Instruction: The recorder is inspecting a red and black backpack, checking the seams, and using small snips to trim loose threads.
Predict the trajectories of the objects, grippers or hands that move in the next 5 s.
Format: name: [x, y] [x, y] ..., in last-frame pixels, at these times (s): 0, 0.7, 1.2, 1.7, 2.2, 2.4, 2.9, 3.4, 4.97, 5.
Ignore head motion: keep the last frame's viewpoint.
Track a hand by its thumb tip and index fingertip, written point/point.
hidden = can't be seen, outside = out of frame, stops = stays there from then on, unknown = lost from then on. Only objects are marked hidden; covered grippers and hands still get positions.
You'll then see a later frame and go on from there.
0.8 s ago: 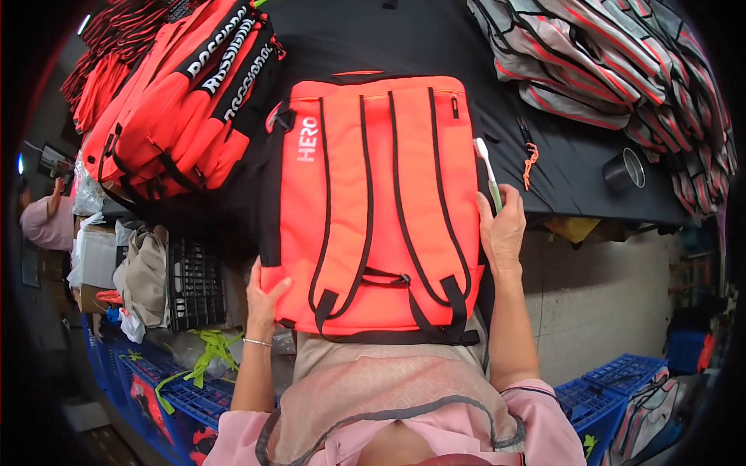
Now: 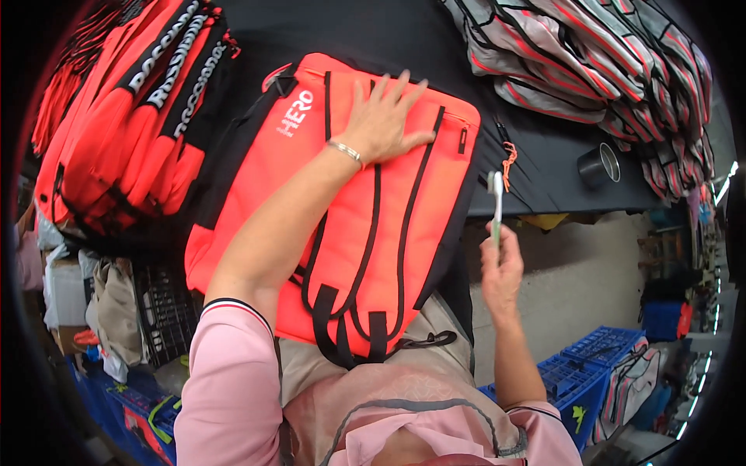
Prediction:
white and green toothbrush: [497, 212] [618, 177] [613, 187] [552, 148] [420, 121] [460, 134] [477, 135] [457, 132] [346, 97] [348, 99]
left hand: [429, 132]/[419, 80] [399, 178]/[401, 128] [399, 173]/[398, 124] [407, 223]/[405, 172] [411, 233]/[411, 184] [410, 234]/[409, 184] unknown
right hand: [486, 241]/[488, 230] [628, 188]/[626, 188] [618, 199]/[618, 202] [569, 175]/[567, 169] [449, 126]/[452, 126] [487, 137]/[492, 136] [506, 139]/[509, 135] [486, 136]/[487, 133] [374, 99]/[376, 98] [376, 100]/[378, 100]

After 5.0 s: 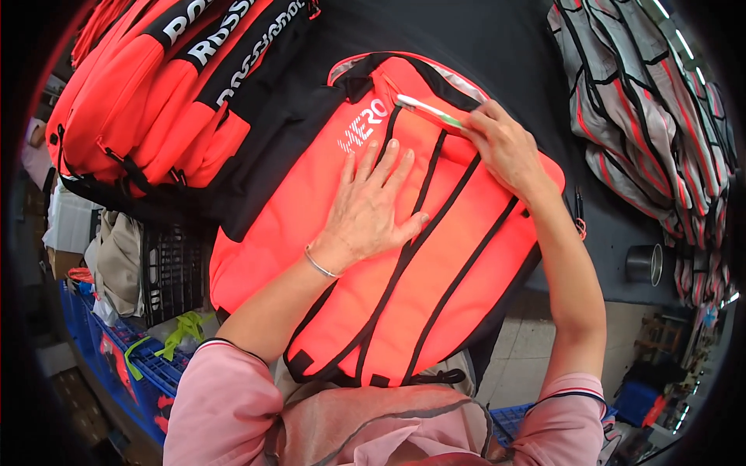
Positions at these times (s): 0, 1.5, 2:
white and green toothbrush: [436, 113] [527, 157] [432, 105]
right hand: [468, 127]/[469, 126] [560, 168]/[560, 165] [468, 119]/[470, 116]

